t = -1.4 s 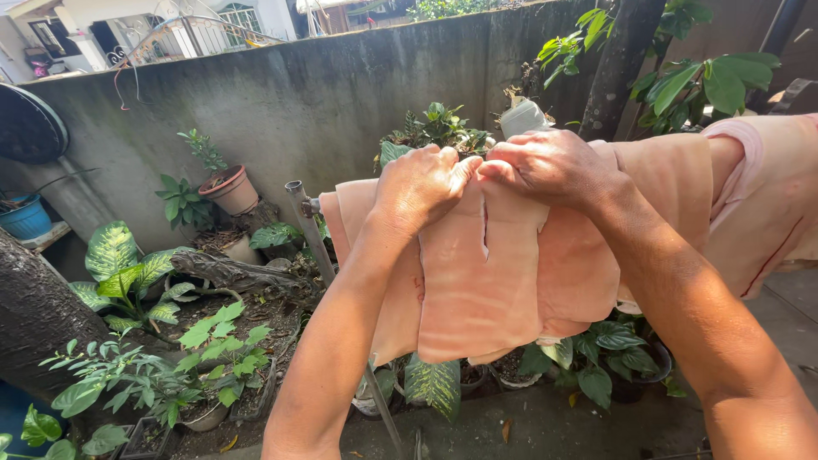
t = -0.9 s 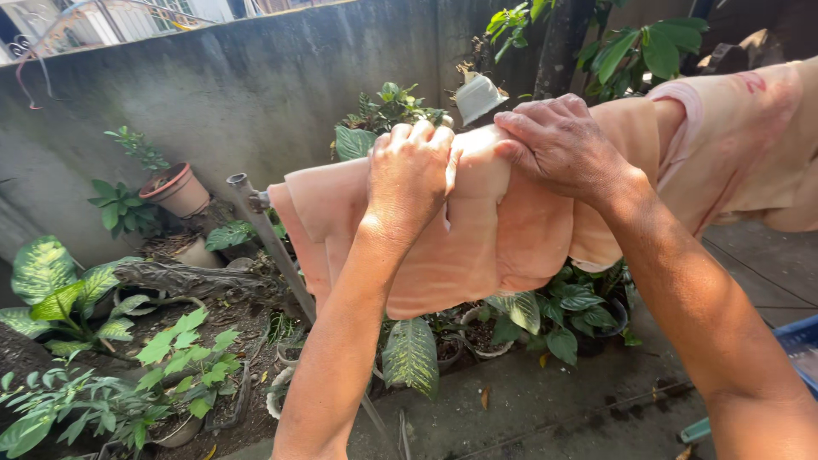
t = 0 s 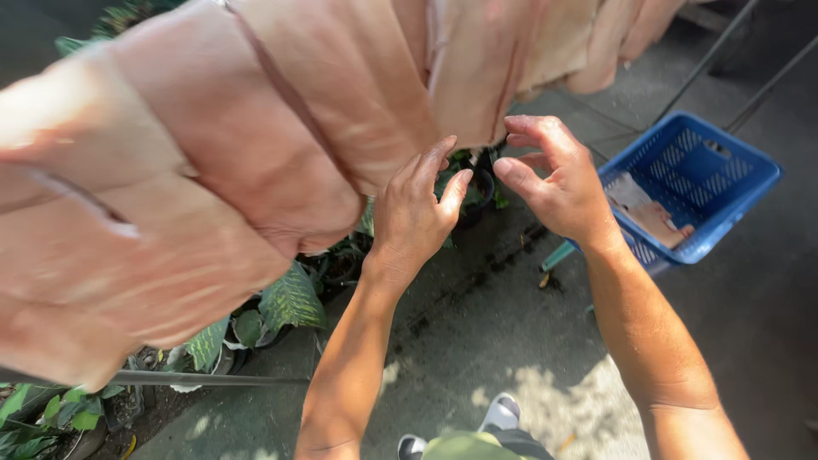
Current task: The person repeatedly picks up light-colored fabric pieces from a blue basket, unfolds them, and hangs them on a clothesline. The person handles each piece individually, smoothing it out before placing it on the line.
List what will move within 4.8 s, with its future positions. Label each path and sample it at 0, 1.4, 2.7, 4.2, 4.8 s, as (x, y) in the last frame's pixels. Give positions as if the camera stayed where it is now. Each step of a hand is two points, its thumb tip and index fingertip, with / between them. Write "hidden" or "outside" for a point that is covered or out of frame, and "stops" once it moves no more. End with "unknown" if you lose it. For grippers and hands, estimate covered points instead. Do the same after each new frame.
pork skin sheet stamped 2208402: (649, 225) (649, 225) (624, 244) (663, 197) (705, 156)
pink pork skin sheet with faint stamp: hidden hidden hidden (646, 243) (733, 190)
left hand: (468, 176)/(451, 139) (629, 258)/(631, 247) (594, 244)/(588, 258) (641, 235)/(642, 237) (673, 209)/(679, 198)
right hand: (500, 168)/(509, 121) (650, 262)/(659, 257) (618, 261)/(611, 261) (649, 251)/(643, 249) (734, 202)/(726, 197)

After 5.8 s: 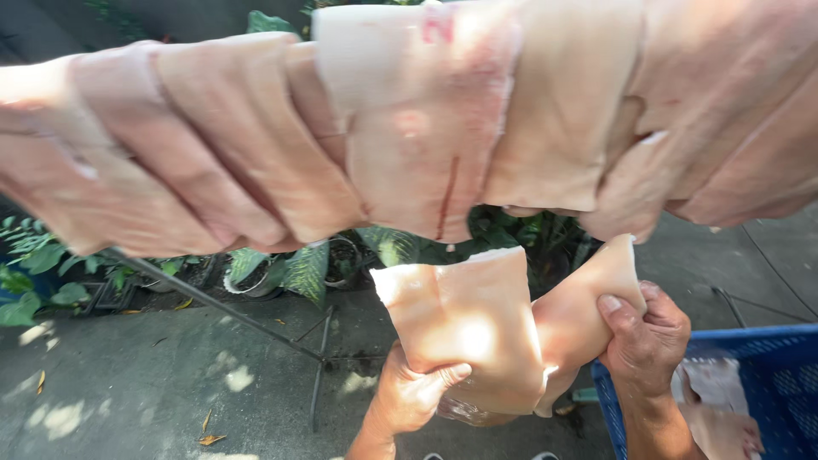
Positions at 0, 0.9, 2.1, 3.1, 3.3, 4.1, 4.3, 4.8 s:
pork skin sheet stamped 2208402: (467, 332) (365, 63) (405, 115) (366, 90) (367, 92) (392, 105) (376, 85) (376, 93)
pink pork skin sheet with faint stamp: (578, 319) (530, 19) (500, 107) (487, 62) (518, 47) (491, 64) (474, 65) (456, 64)
left hand: (465, 370)/(467, 349) outside outside (319, 19)/outside outside (347, 41)/(297, 48) outside (361, 58)/outside
right hand: (611, 302)/(607, 290) outside outside outside outside outside outside (433, 16)/outside

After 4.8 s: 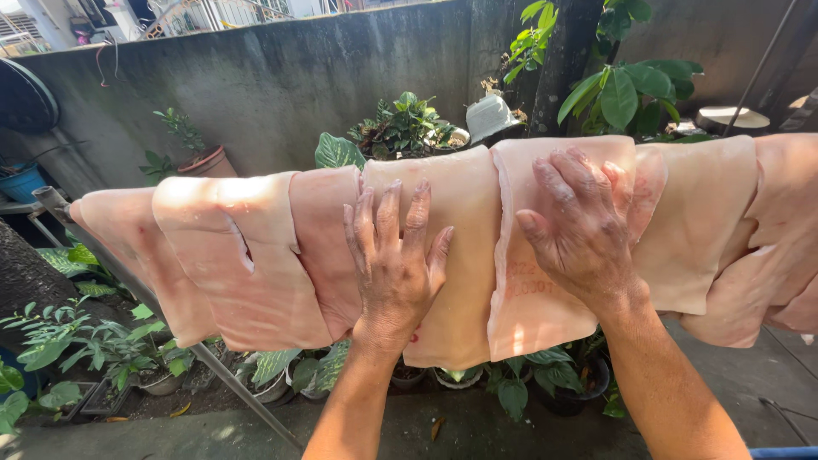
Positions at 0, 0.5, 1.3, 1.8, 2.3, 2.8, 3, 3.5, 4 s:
pork skin sheet stamped 2208402: (450, 256) (337, 348) stops
pink pork skin sheet with faint stamp: (543, 249) (458, 350) stops
left hand: (447, 235)/(424, 187) (474, 359)/(455, 314) outside/(589, 446) outside outside outside outside outside outside
right hand: (519, 211)/(542, 163) (510, 350)/(523, 312) outside/(623, 448) outside outside outside outside outside outside

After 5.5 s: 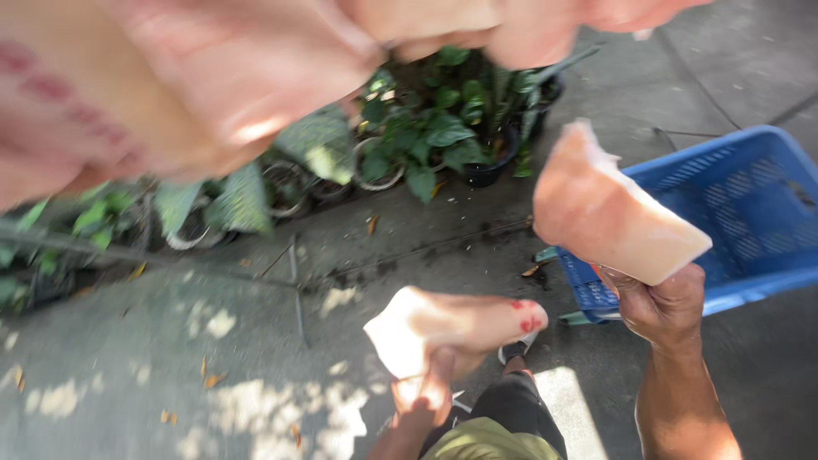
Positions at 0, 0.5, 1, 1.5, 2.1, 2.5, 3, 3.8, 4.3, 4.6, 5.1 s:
pork skin sheet with red digits along its edge: (454, 330) (249, 351) (191, 310) (88, 186) outside outside outside (68, 12) (26, 13) outside outside
pork skin sheet stamped 1204400: (607, 217) (364, 253) (289, 207) (187, 95) outside outside outside outside outside outside outside
left hand: (439, 352)/(440, 340) (251, 357)/(246, 340) (187, 311)/(178, 301) (55, 184)/(53, 169) outside outside outside outside outside outside outside
right hand: (607, 259)/(610, 250) (396, 269)/(389, 252) (311, 210)/(302, 194) (217, 69)/(202, 34) outside outside outside outside outside outside outside

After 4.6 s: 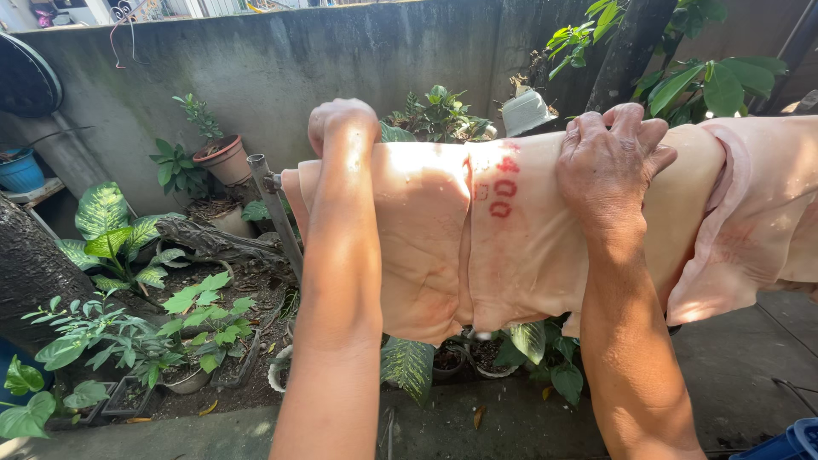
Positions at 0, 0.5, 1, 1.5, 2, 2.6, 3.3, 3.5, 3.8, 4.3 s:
pork skin sheet with red digits along its edge: (415, 236) (393, 235) (393, 232) (340, 228) (333, 241) (311, 254) hidden hidden hidden hidden
left hand: (363, 142)/(354, 137) (368, 213)/(321, 200) (343, 170)/(334, 182) (270, 179)/(253, 183) (374, 216)/(341, 180) (510, 362)/(491, 316) outside outside outside outside
right hand: (570, 127)/(576, 130) (537, 169)/(541, 163) (430, 181)/(447, 152) (378, 191)/(374, 158) (386, 223)/(391, 176) (529, 360)/(546, 298) outside outside outside outside

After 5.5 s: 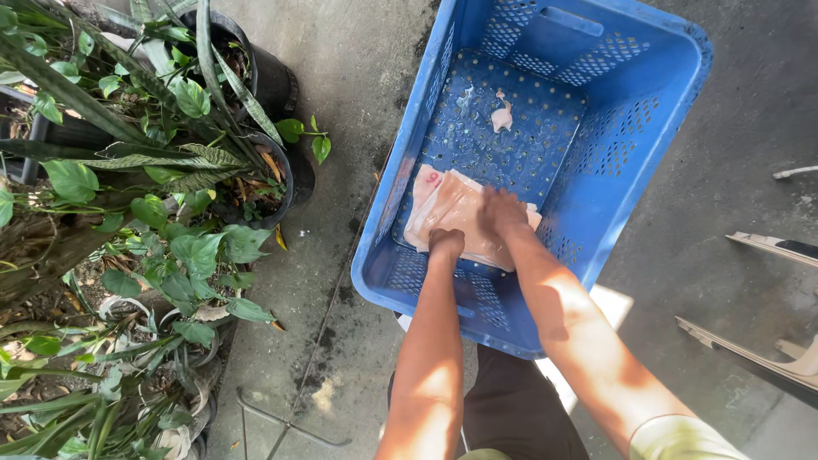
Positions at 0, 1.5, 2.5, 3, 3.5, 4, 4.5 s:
plain tan pork skin sheet: (468, 220) (461, 219) (446, 260) (462, 366) hidden hidden hidden
pink pork skin sheet stamped 120: (428, 183) (428, 183) (511, 243) (540, 206) hidden hidden hidden
left hand: (458, 235)/(443, 238) (455, 224)/(433, 224) (450, 276)/(448, 264) (466, 394)/(471, 386) outside outside unknown
right hand: (482, 208)/(489, 188) (473, 219)/(477, 204) (467, 233)/(466, 223) (527, 250)/(517, 242) outside unknown

